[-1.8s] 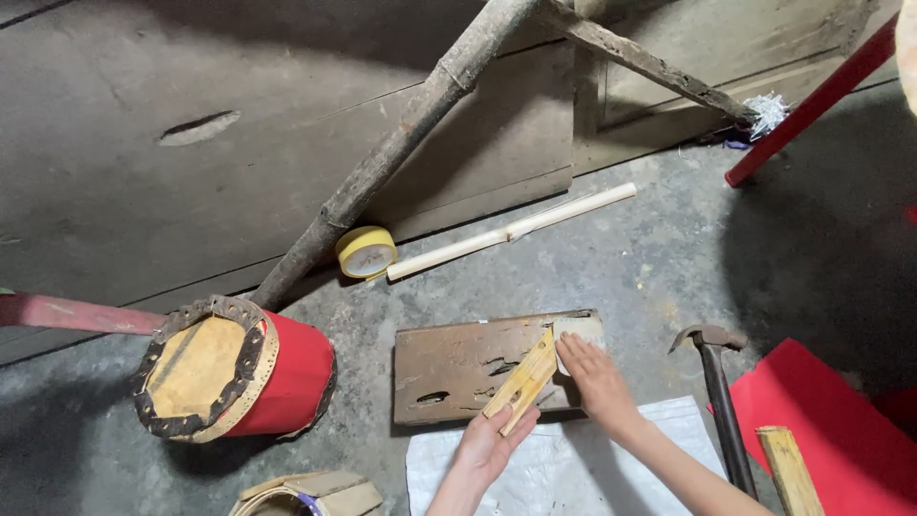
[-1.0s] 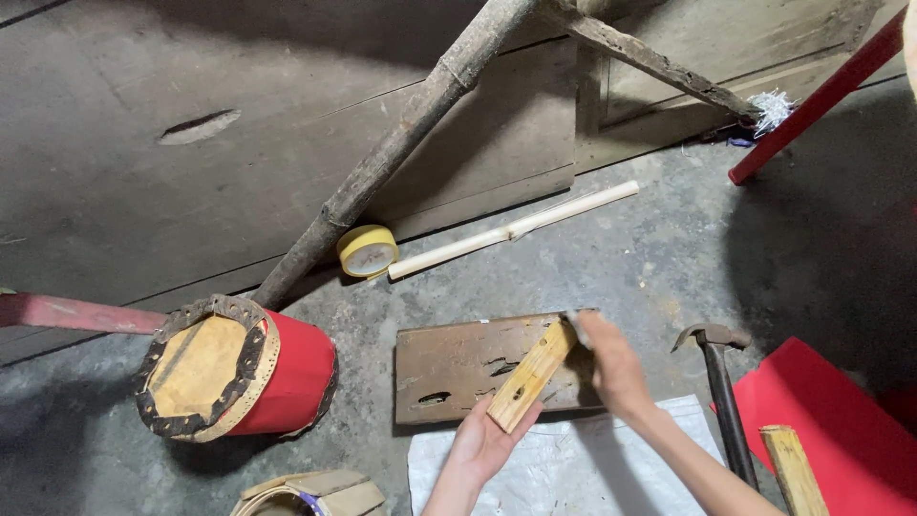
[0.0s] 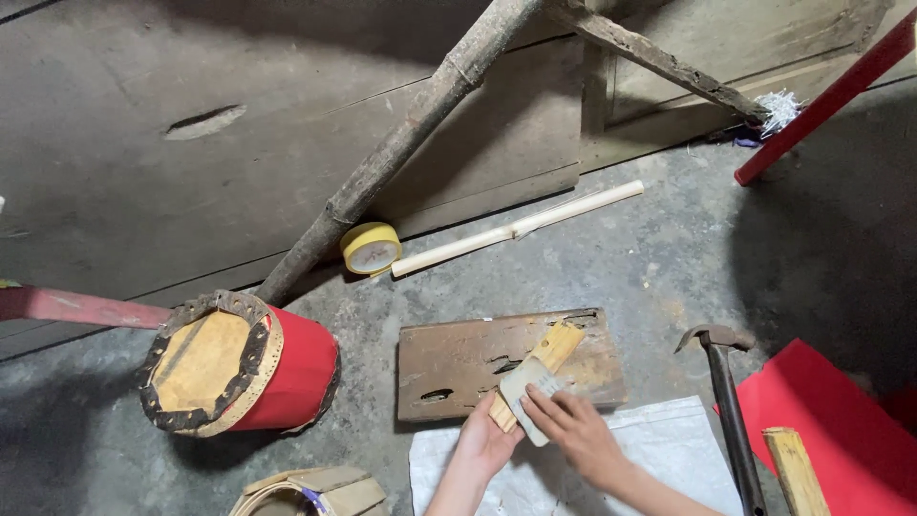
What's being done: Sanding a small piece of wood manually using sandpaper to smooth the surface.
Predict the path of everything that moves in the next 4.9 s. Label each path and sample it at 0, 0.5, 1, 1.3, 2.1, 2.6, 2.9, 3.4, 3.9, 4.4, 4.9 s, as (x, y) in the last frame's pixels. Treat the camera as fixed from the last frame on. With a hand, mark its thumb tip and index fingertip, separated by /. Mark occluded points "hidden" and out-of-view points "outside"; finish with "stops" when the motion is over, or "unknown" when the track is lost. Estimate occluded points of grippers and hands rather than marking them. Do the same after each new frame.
small flat yellow wood piece: (536, 376) (538, 378) (538, 375) (537, 372) (538, 373) (539, 371) (539, 373) (540, 363) (533, 365) (548, 368) (555, 374)
piece of sandpaper: (530, 397) (565, 356) (610, 321) (524, 381) (544, 350) (527, 379) (561, 353) (636, 327) (614, 351) (586, 337) (595, 340)
left hand: (492, 392)/(515, 386) (498, 396)/(523, 391) (494, 391)/(522, 386) (490, 389)/(516, 377) (499, 394)/(519, 382) (497, 389)/(517, 379) (498, 391)/(522, 379) (487, 386)/(506, 371) (475, 383)/(501, 380) (526, 406)/(512, 378) (527, 409)/(517, 380)
right hand: (569, 429)/(525, 400) (563, 361)/(573, 383) (621, 361)/(598, 315) (516, 382)/(523, 396) (533, 359)/(549, 376) (513, 389)/(525, 415) (538, 365)/(558, 394) (648, 346)/(648, 326) (632, 366)/(640, 366) (604, 345)/(601, 335) (611, 338)/(603, 335)

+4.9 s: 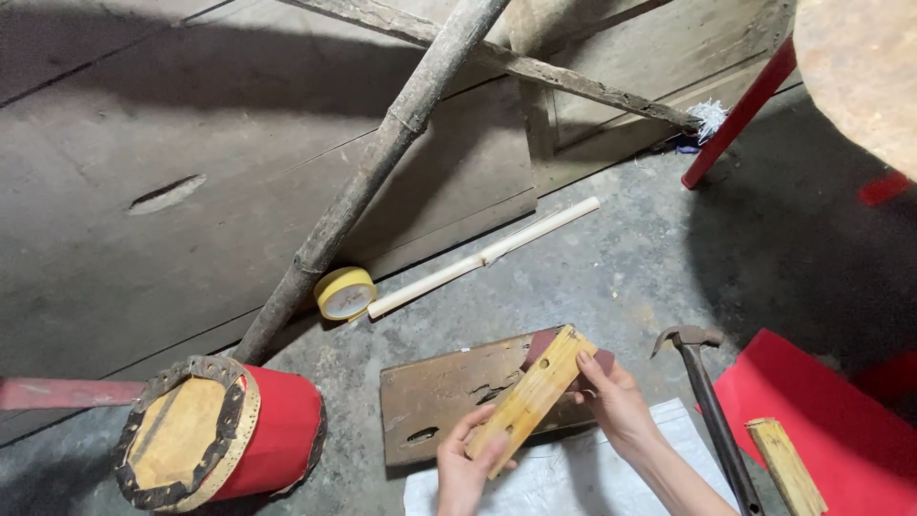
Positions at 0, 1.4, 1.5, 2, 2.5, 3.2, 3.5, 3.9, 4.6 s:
piece of sandpaper: (565, 360) (521, 398) (492, 439) (488, 434) (540, 357) (524, 366) (504, 395) (528, 365) (523, 370)
left hand: (508, 438)/(496, 409) (504, 435)/(501, 415) (502, 439)/(501, 426) (502, 440)/(503, 432) (505, 438)/(500, 418) stops
right hand: (579, 356)/(572, 353) (553, 438)/(515, 407) (511, 499)/(486, 453) (523, 471)/(490, 445) (573, 395)/(536, 362) (541, 397)/(529, 370) (534, 421)/(514, 400) (536, 372)/(536, 358) (546, 400)/(532, 373)

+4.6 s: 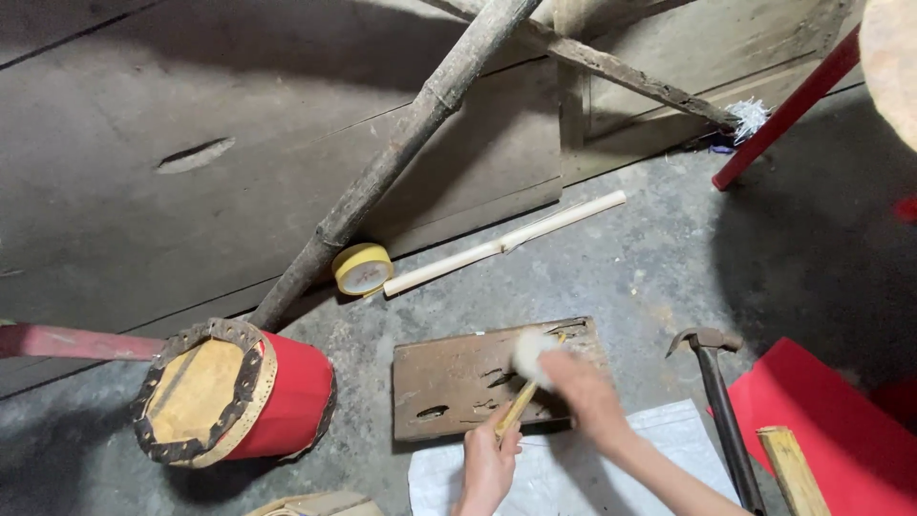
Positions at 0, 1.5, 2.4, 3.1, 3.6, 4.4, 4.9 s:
piece of sandpaper: (537, 357) (548, 348) (545, 348) (520, 380) (575, 319) (530, 381) (500, 424)
right hand: (558, 388)/(547, 360) (587, 392)/(546, 352) (584, 380)/(546, 349) (539, 407)/(530, 382) (601, 368)/(586, 324) (537, 384)/(522, 378) (524, 461)/(497, 440)

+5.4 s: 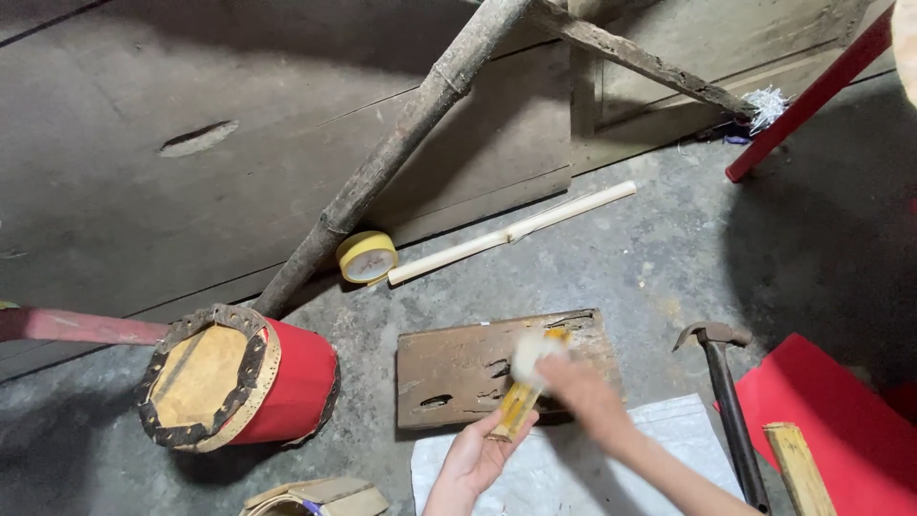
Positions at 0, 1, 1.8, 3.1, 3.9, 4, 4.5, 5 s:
piece of sandpaper: (539, 360) (515, 392) (552, 354) (528, 362) (559, 348) (508, 394) (510, 381) (548, 347)
left hand: (501, 410)/(519, 407) (499, 412)/(511, 403) (476, 403)/(518, 395) (470, 402)/(509, 398) (465, 400)/(504, 394) (469, 393)/(504, 392) stops
right hand: (560, 391)/(541, 369) (544, 412)/(521, 404) (582, 394)/(542, 364) (549, 398)/(533, 372) (586, 399)/(554, 354) (532, 433)/(516, 404) (534, 410)/(519, 385) (555, 377)/(547, 355)

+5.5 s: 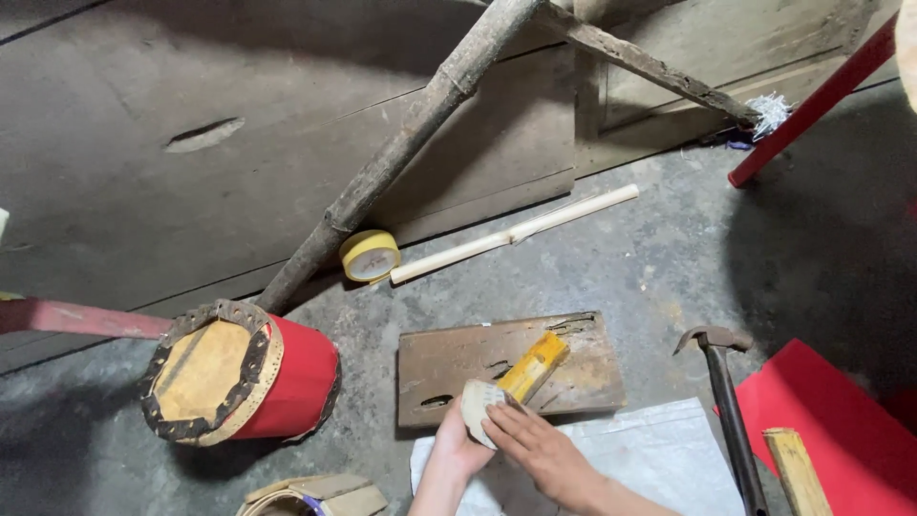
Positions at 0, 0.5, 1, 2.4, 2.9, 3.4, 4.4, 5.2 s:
piece of sandpaper: (486, 411) (521, 356) (532, 362) (531, 358) (493, 403) (536, 352) (597, 311) (496, 393)
left hand: (478, 388)/(497, 386) (459, 394)/(495, 392) (471, 397)/(505, 394) (482, 402)/(512, 396) (479, 403)/(496, 397) (481, 400)/(506, 396) (483, 391)/(505, 387) (506, 400)/(514, 389)
right hand: (509, 451)/(484, 424) (538, 390)/(524, 366) (535, 380)/(527, 373) (537, 386)/(530, 367) (537, 432)/(494, 418) (553, 386)/(537, 362) (619, 357)/(598, 315) (534, 431)/(495, 416)

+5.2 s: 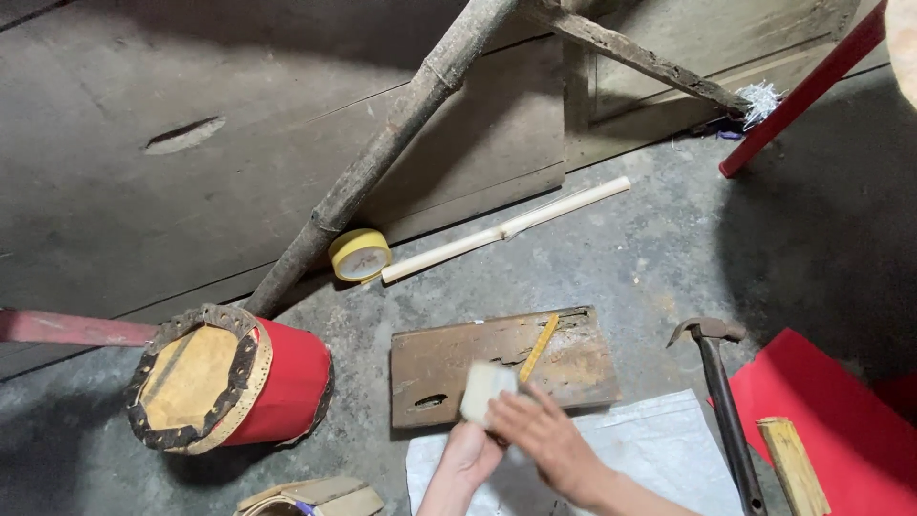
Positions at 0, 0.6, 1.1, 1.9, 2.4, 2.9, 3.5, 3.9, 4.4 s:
small flat yellow wood piece: (527, 370) (525, 376) (524, 373) (523, 375) (522, 382) (524, 382) (524, 381) (525, 384) (506, 375)
piece of sandpaper: (490, 394) (532, 337) (518, 351) (492, 386) (491, 385) (543, 331) (494, 379) (556, 324) (591, 346)
left hand: (501, 401)/(509, 389) (501, 409)/(510, 390) (504, 402)/(513, 386) (504, 418)/(498, 410) (504, 420)/(502, 420) (503, 408)/(512, 394) (504, 419)/(511, 415) (498, 415)/(509, 409) (461, 390)/(471, 382)
right hand: (530, 432)/(490, 418) (554, 371)/(534, 350) (539, 384)/(521, 362) (517, 424)/(500, 402) (517, 416)/(501, 397) (580, 374)/(539, 341) (521, 411)/(503, 391) (566, 354)/(555, 333) (644, 374)/(591, 339)

